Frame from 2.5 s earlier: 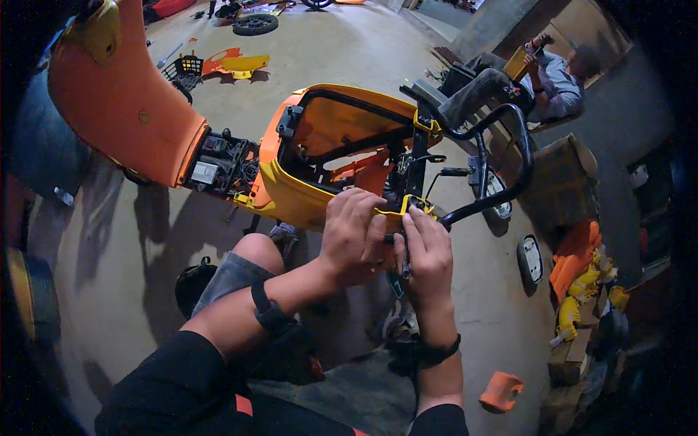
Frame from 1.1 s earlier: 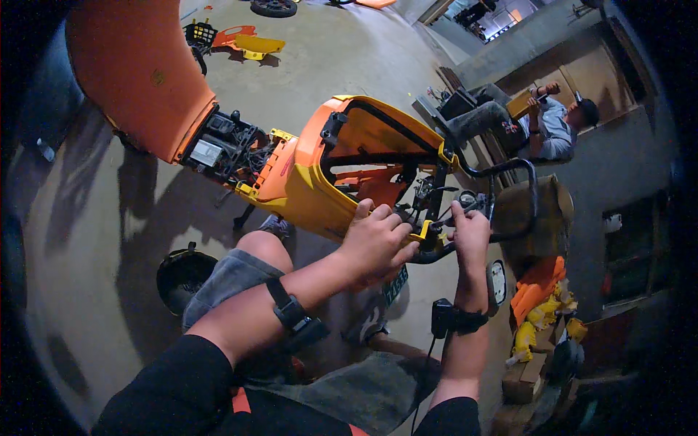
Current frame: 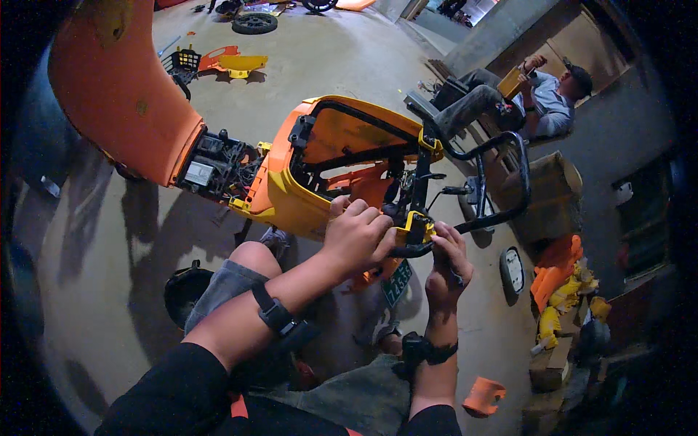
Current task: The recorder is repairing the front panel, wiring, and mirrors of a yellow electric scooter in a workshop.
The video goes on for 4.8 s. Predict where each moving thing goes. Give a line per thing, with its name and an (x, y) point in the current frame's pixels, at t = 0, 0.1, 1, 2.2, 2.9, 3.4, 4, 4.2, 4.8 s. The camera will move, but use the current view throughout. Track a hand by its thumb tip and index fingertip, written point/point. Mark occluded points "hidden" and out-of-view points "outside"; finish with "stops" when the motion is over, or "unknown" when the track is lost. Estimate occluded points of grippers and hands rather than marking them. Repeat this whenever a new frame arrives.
L-shaped metal socket wrench: (445, 255) (438, 252) (437, 252) (402, 202) (457, 224) (436, 250) (429, 254) (423, 255) (392, 237)
left hand: (390, 231)/(385, 225) (389, 231)/(385, 225) (388, 232)/(384, 225) (374, 206)/(372, 194) (384, 215)/(384, 205) (395, 235)/(390, 220) (400, 245)/(391, 224) (400, 244)/(391, 224) (361, 221)/(366, 207)
right hand: (436, 252)/(432, 237) (429, 248)/(423, 239) (424, 251)/(422, 250) (399, 194)/(404, 188) (455, 218)/(451, 218) (430, 248)/(429, 239) (422, 254)/(423, 249) (418, 257)/(419, 248) (398, 237)/(398, 225)

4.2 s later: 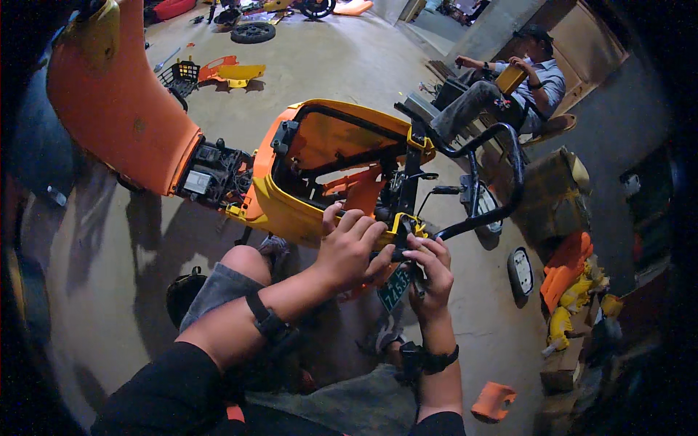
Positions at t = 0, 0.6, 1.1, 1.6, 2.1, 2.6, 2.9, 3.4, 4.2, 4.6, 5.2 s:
L-shaped metal socket wrench: (414, 258) (379, 240) (363, 221) (418, 198) (447, 215) (435, 239) (431, 247) (400, 251) (365, 231) (361, 209) (428, 205)
left hand: (390, 247)/(380, 227) (344, 224)/(349, 210) (359, 233)/(353, 210) (372, 230)/(369, 209) (378, 236)/(374, 222) (376, 236)/(374, 227) (375, 236)/(373, 226) (371, 228)/(373, 220) (330, 214)/(335, 201) (358, 233)/(343, 203) (381, 244)/(374, 225)
right hand: (409, 260)/(410, 251) (386, 240)/(384, 227) (370, 223)/(379, 213) (410, 183)/(419, 181) (443, 207)/(441, 200) (427, 239)/(431, 234) (423, 245)/(426, 240) (394, 265)/(401, 251) (366, 230)/(376, 219) (365, 198)/(384, 199) (427, 183)/(438, 206)

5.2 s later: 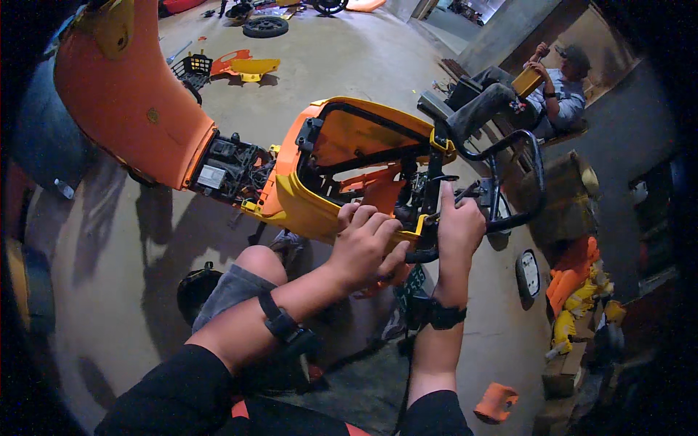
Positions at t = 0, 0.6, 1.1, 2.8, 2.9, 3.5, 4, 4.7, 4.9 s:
L-shaped metal socket wrench: (447, 207) (469, 233) (459, 243) (447, 244) (447, 243) (443, 252) (420, 255) (400, 237) (378, 241)
left hand: (402, 245)/(396, 226) (399, 241)/(395, 224) (404, 243)/(399, 227) (402, 242)/(398, 226) (402, 242)/(398, 226) (402, 243)/(397, 227) (399, 234)/(398, 226) (341, 213)/(346, 199) (337, 207)/(342, 199)
right hand: (448, 185)/(456, 208) (466, 232)/(465, 224) (455, 242)/(463, 232) (452, 244)/(453, 241) (453, 244)/(452, 242) (444, 257)/(444, 249) (403, 266)/(409, 261) (381, 260)/(384, 250) (378, 243)/(381, 240)

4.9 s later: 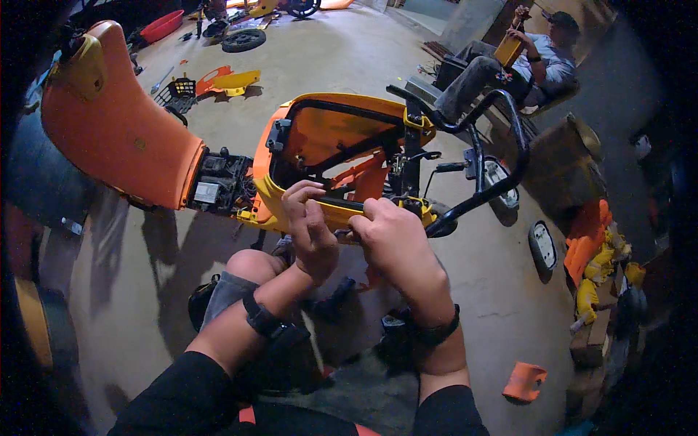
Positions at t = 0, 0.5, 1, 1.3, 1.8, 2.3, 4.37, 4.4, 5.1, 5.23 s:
L-shaped metal socket wrench: (360, 230) (385, 216) (413, 239) (424, 237) (400, 237) (381, 222) (459, 228) (458, 224) (436, 231) (438, 232)
left hand: (311, 202)/(317, 193) (359, 217)/(356, 211) (393, 239)/(385, 212) (397, 240)/(388, 210) (368, 221)/(371, 211) (331, 211)/(340, 202) (397, 232)/(387, 216) (396, 232)/(386, 216) (387, 230)/(379, 214) (387, 229)/(380, 214)
right hand: (360, 232)/(363, 229) (369, 237)/(367, 224) (399, 266)/(407, 244) (412, 266)/(418, 245) (391, 261)/(390, 239) (369, 241)/(365, 219) (472, 228)/(474, 225) (471, 227)/(472, 225) (450, 247)/(444, 240) (448, 249)/(445, 242)

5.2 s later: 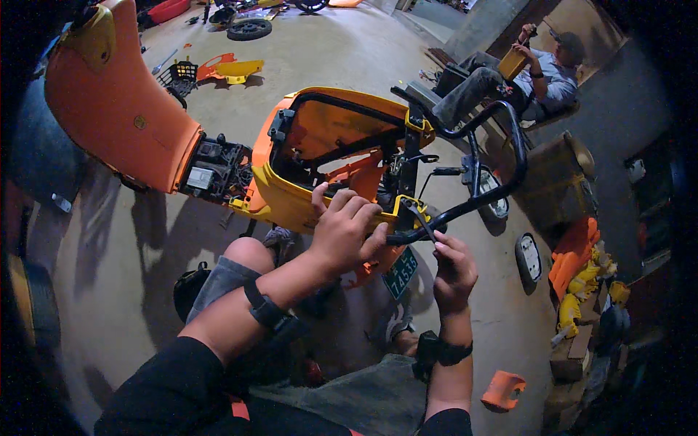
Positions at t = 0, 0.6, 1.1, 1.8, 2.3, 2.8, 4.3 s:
L-shaped metal socket wrench: (431, 233) (428, 232) (419, 240) (374, 224) (400, 170) (435, 184) (434, 225)
left hand: (381, 227)/(375, 211) (380, 226)/(374, 211) (379, 223)/(375, 212) (334, 195)/(333, 181) (362, 204)/(360, 194) (397, 232)/(385, 213) (380, 227)/(375, 210)
right hand: (439, 251)/(438, 244) (435, 246)/(437, 238) (421, 258)/(423, 249) (374, 227)/(369, 217) (381, 151)/(400, 153) (435, 158)/(455, 172) (450, 225)/(437, 230)

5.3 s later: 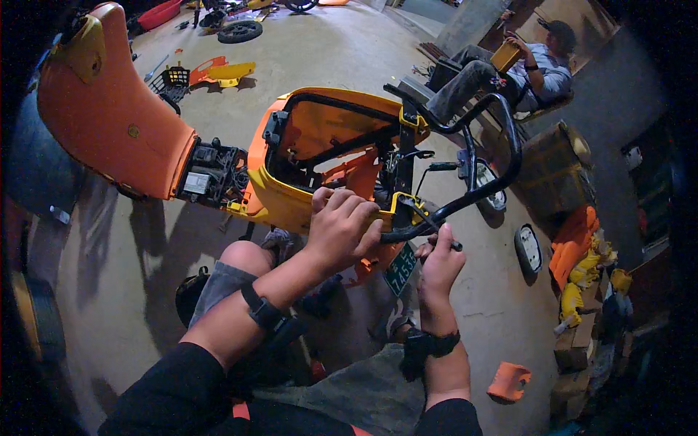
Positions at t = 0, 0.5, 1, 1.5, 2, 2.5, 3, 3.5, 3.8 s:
L-shaped metal socket wrench: (432, 223) (427, 231) (427, 233) (410, 241) (385, 222) (378, 168) (433, 178) (453, 211) (439, 212)
left hand: (377, 223)/(372, 210) (377, 223)/(373, 209) (378, 224)/(374, 208) (377, 223)/(374, 210) (340, 200)/(345, 189) (345, 192)/(346, 187) (369, 199)/(365, 194) (371, 206)/(367, 200) (379, 210)/(374, 199)
right hand: (446, 225)/(430, 235) (438, 235)/(440, 230) (432, 250)/(437, 240) (396, 264)/(408, 253) (365, 243)/(364, 228) (364, 159)/(375, 159) (431, 147)/(450, 165) (471, 187)/(460, 200) (471, 212)/(458, 207)

